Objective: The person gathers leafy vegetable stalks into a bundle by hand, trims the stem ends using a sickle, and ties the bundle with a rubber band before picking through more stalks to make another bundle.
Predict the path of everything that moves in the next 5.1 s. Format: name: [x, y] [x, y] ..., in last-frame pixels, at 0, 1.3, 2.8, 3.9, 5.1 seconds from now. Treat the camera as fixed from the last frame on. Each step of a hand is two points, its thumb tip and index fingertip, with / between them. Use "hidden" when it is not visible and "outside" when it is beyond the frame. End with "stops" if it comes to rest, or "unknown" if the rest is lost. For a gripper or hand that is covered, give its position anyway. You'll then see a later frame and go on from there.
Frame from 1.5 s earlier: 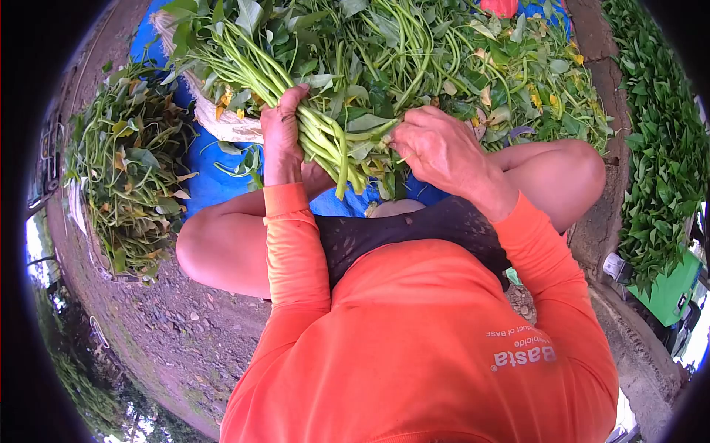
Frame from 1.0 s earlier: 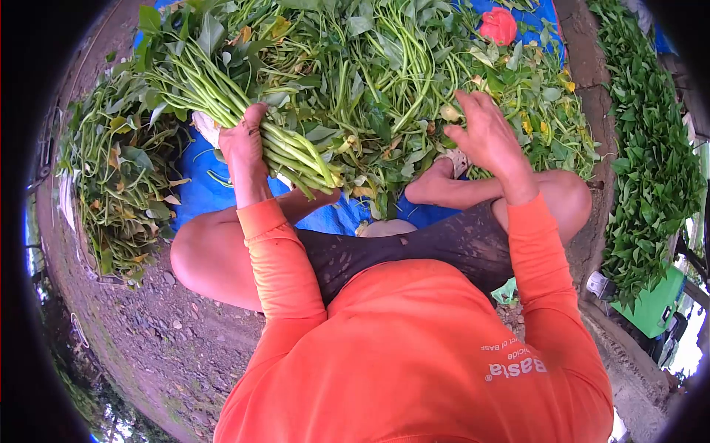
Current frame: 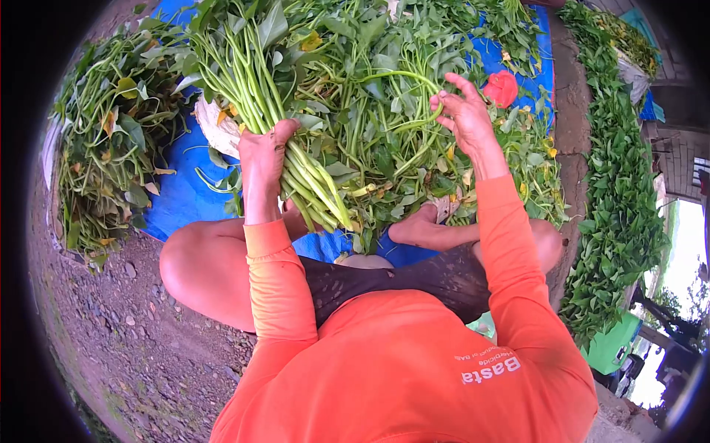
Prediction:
bundle of leafy green stalks: [270, 124] [342, 145] [305, 129] [275, 118] [343, 134]
thin leafy green stalk: [416, 76] [361, 135] hidden hidden hidden
thick leafy green stalk: hidden hidden hidden [389, 91] [460, 60]
left hand: [294, 122]/[284, 120] [361, 155]/[359, 152] [330, 130]/[318, 124] [297, 119]/[286, 116] [368, 149]/[360, 145]
right hand: [436, 98]/[436, 79] [373, 172]/[368, 170] [385, 201]/[364, 179] [388, 121]/[384, 117] [455, 114]/[465, 105]

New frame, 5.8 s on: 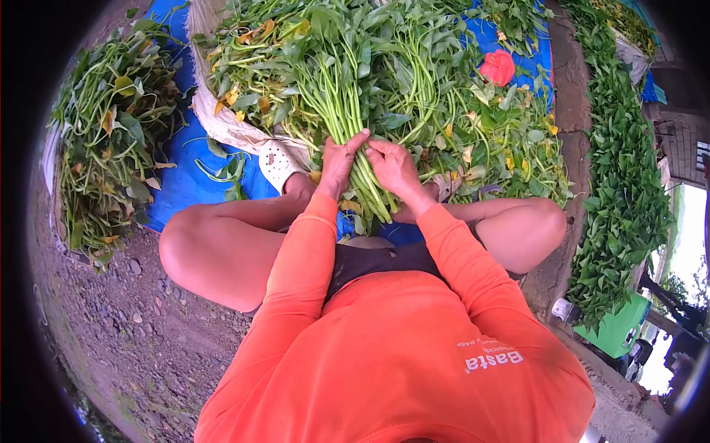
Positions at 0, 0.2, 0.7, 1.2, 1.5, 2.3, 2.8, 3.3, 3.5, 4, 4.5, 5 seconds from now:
bundle of leafy green stalks: [346, 127] [344, 125] [330, 102] [297, 89] [320, 89] [318, 96] [292, 94] [279, 96] [291, 96] [320, 104] [333, 111] [344, 129]
long curved green stalk: hidden hidden hidden [429, 120] [429, 120] [429, 120] [429, 120] [429, 120] [441, 97] [496, 73] [464, 62] [380, 125]
left hand: [367, 133]/[357, 130] [368, 137]/[361, 135] [353, 106]/[343, 100] [322, 92]/[318, 93] [344, 101]/[342, 100] [344, 103]/[350, 89] [312, 98]/[314, 99] [307, 98]/[294, 89] [318, 106]/[311, 101] [345, 108]/[341, 109] [358, 122]/[353, 118] [365, 138]/[364, 137]
right hand: [369, 150]/[368, 143] [376, 155]/[372, 145] [425, 171]/[418, 164] [458, 194]/[462, 190] [409, 172]/[401, 159] [414, 163]/[408, 148] [464, 183]/[457, 173] [437, 108]/[439, 114] [436, 97]/[437, 99] [504, 95]/[495, 87] [479, 115]/[475, 103] [402, 154]/[394, 148]

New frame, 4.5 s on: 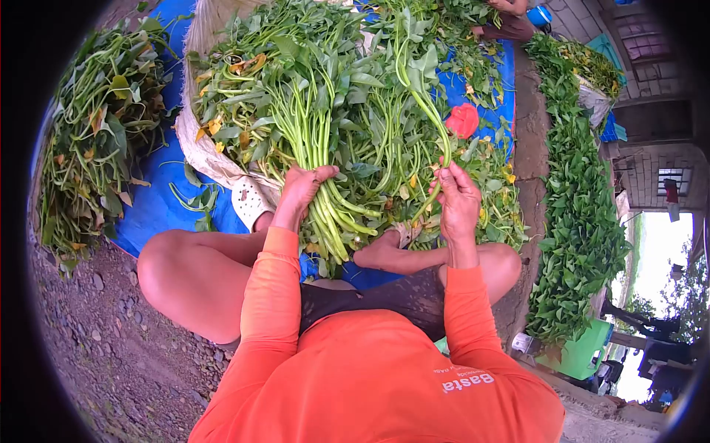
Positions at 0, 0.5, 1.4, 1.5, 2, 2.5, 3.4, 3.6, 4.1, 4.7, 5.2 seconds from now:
bundle of leafy green stalks: [313, 157] [319, 175] [323, 182] [325, 180] [321, 171] [308, 121] [351, 105] [312, 88] [318, 95] [351, 121] [383, 135]
long curved green stalk: [438, 124] [355, 175] [343, 190] [345, 190] hidden hidden hidden hidden hidden hidden hidden
green stalk with broad leaves: hidden hidden hidden hidden hidden hidden hidden hidden [400, 118] [498, 92] [411, 111]
left hand: [335, 170]/[330, 166] [338, 186]/[337, 185] [341, 189]/[337, 186] [342, 185]/[321, 180] [340, 178]/[339, 183] [332, 123]/[329, 126] [379, 119]/[372, 114] [340, 96]/[332, 97] [344, 108]/[336, 113] [377, 135]/[367, 139] [411, 151]/[402, 142]
right hand: [445, 171]/[442, 159] [371, 203]/[364, 197] [353, 212]/[349, 207] [352, 211]/[349, 206] [327, 227]/[348, 194] [453, 177]/[453, 161] [386, 272]/[390, 272] [418, 239]/[415, 231] [392, 134]/[395, 136] [478, 126]/[488, 116] [412, 172]/[411, 156]

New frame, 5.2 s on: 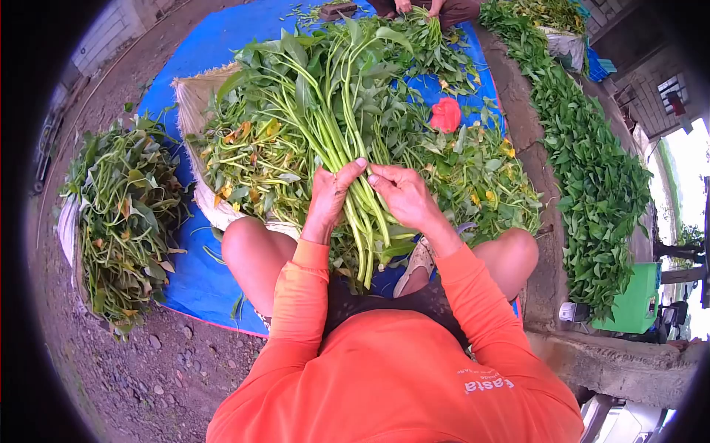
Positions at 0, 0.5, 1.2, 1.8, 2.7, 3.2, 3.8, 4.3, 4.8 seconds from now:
bundle of leafy green stalks: [338, 158] [316, 101] [448, 146] [378, 224] [395, 240] [382, 257] [364, 260] [372, 265] [372, 269]
left hand: [362, 163]/[358, 158] [333, 129]/[309, 111] [410, 147]/[419, 132] [384, 226]/[383, 215] [381, 253]/[384, 225] [335, 259]/[311, 245] [319, 262]/[295, 247] [339, 262]/[330, 242] [333, 257]/[326, 238]
right hand: [372, 179]/[370, 166] [416, 206]/[411, 182] [479, 169]/[472, 150] [349, 194]/[335, 184] [403, 223]/[402, 215] [398, 279]/[389, 235] [376, 238]/[374, 219] [391, 231]/[378, 214] [372, 255]/[364, 243]

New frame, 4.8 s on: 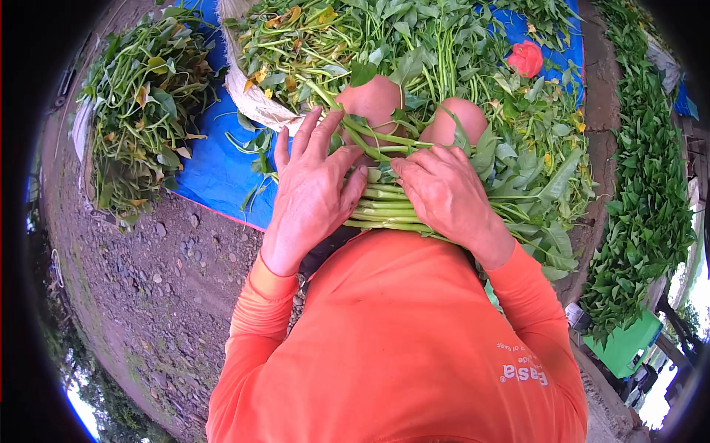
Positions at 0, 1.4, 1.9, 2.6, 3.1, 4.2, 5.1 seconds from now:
bundle of leafy green stalks: [405, 199] [416, 199] [407, 202] [412, 202] [436, 204] [451, 209] [433, 202]
left hand: [360, 172]/[358, 146] [370, 174]/[359, 138] [362, 169]/[355, 154] [365, 154]/[361, 135] [379, 173]/[387, 148] [444, 140]/[438, 131] [387, 92]/[385, 102]
right hand: [410, 182]/[404, 164] [393, 197]/[385, 157] [395, 192]/[405, 182] [391, 187]/[401, 169] [443, 203]/[458, 193] [449, 202]/[463, 179] [465, 170]/[461, 167]

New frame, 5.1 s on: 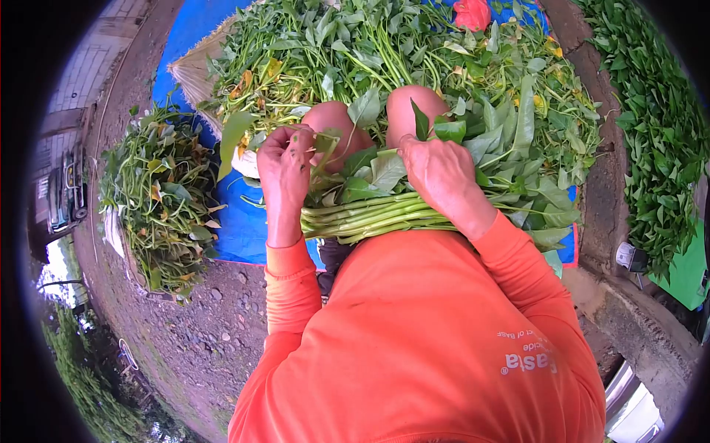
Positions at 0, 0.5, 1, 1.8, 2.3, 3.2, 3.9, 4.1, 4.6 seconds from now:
bundle of leafy green stalks: [399, 197] [425, 201] [417, 197] [431, 204] [423, 201] [392, 173] [395, 193] [379, 189] [374, 185]
left hand: [305, 125]/[312, 132] [393, 77]/[375, 89] [412, 188]/[401, 160] [415, 190]/[418, 182] [381, 188]/[406, 193] [372, 148]/[360, 133] [378, 170]/[385, 122] [222, 91]/[273, 67] [337, 180]/[335, 152]
right hand: [418, 155]/[415, 153] [399, 162]/[411, 151] [421, 175]/[430, 174] [440, 226]/[437, 188] [451, 224]/[445, 206] [417, 198]/[399, 175] [392, 166]/[371, 113] [409, 173]/[382, 129] [410, 170]/[386, 132]

